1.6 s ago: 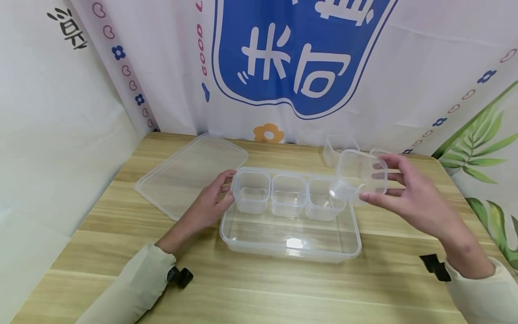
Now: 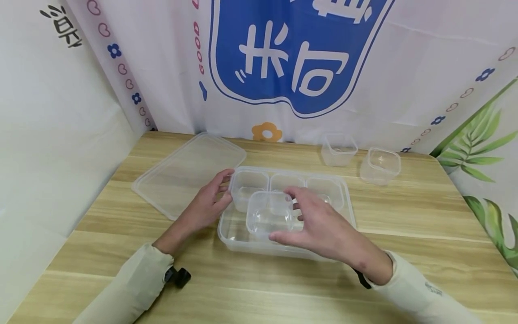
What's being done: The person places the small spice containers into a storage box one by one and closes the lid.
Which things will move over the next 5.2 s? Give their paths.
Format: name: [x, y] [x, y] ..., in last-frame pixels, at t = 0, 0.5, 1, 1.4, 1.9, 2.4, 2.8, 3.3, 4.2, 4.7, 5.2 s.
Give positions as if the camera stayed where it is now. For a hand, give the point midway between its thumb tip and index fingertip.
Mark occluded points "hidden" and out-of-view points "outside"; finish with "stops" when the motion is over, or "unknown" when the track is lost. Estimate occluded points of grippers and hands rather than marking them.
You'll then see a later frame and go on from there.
small clear plastic container: [270, 215] [259, 220] [252, 223] [246, 224] stops
right hand: [270, 213] [258, 216] [252, 218] [250, 220] [250, 219] [254, 218] [266, 211] [312, 179] [383, 160] [394, 159] [387, 161]

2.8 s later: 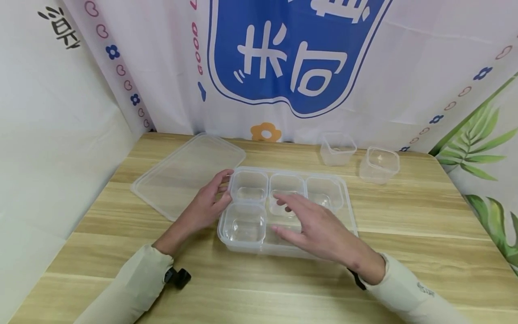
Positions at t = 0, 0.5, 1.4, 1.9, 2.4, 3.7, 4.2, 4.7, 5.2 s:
right hand: [266, 211] [311, 179] [382, 159] [393, 158] [386, 160] [381, 161] [384, 162] stops

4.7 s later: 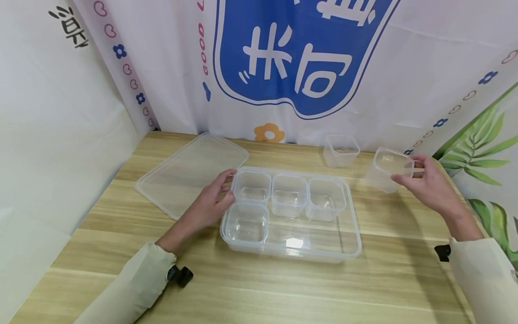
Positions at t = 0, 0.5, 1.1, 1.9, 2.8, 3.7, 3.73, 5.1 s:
small clear plastic container: [390, 170] [385, 169] [348, 185] [309, 209] [295, 223] [289, 227] stops
right hand: [394, 166] [390, 165] [350, 181] [309, 208] [297, 219] [290, 223] [290, 222] [317, 188]

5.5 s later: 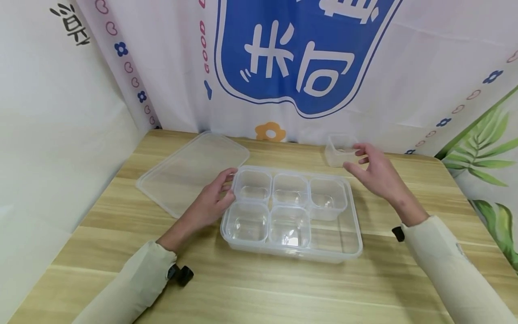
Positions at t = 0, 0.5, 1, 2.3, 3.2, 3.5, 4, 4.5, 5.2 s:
small clear plastic container: [343, 150] [343, 150] [343, 151] [343, 152] [362, 154] [366, 152] [366, 162] [356, 185] [347, 217]
right hand: [341, 155] [342, 145] [340, 146] [342, 147] [365, 149] [371, 147] [371, 160] [362, 185] [353, 214]

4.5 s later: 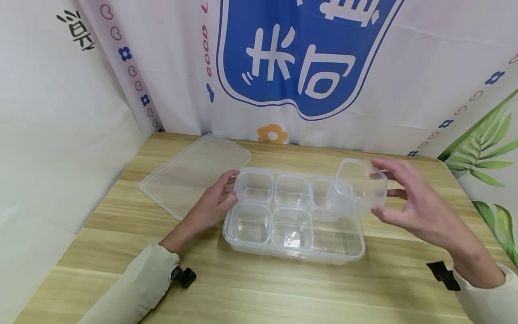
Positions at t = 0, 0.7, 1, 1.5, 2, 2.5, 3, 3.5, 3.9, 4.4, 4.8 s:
small clear plastic container: [358, 186] [349, 218] [342, 226] [338, 229] [337, 231] stops
right hand: [364, 186] [355, 215] [348, 223] [342, 226] [338, 229] [340, 229] [340, 229] [343, 224] stops

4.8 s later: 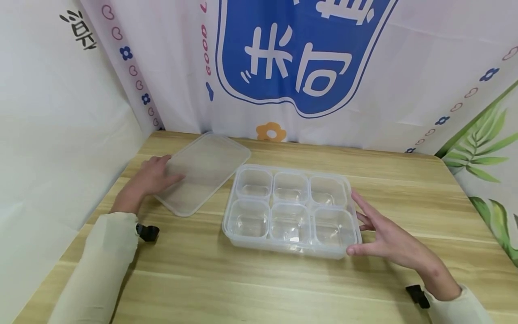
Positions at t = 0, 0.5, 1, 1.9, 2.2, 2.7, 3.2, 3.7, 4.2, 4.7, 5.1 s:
translucent rectangular box lid: [197, 174] [198, 174] [198, 176] [201, 167] [203, 163] [213, 153] [228, 142] [260, 130] [297, 157] [296, 166] [298, 179]
left hand: [170, 165] [166, 168] [166, 168] [165, 153] [160, 142] [172, 135] [187, 132] [217, 135] [244, 166] [250, 186] [251, 207]
right hand: [344, 219] [344, 219] [345, 219] [344, 220] [344, 220] [344, 219] [349, 192] [336, 157] [338, 145] [341, 157] [344, 174]

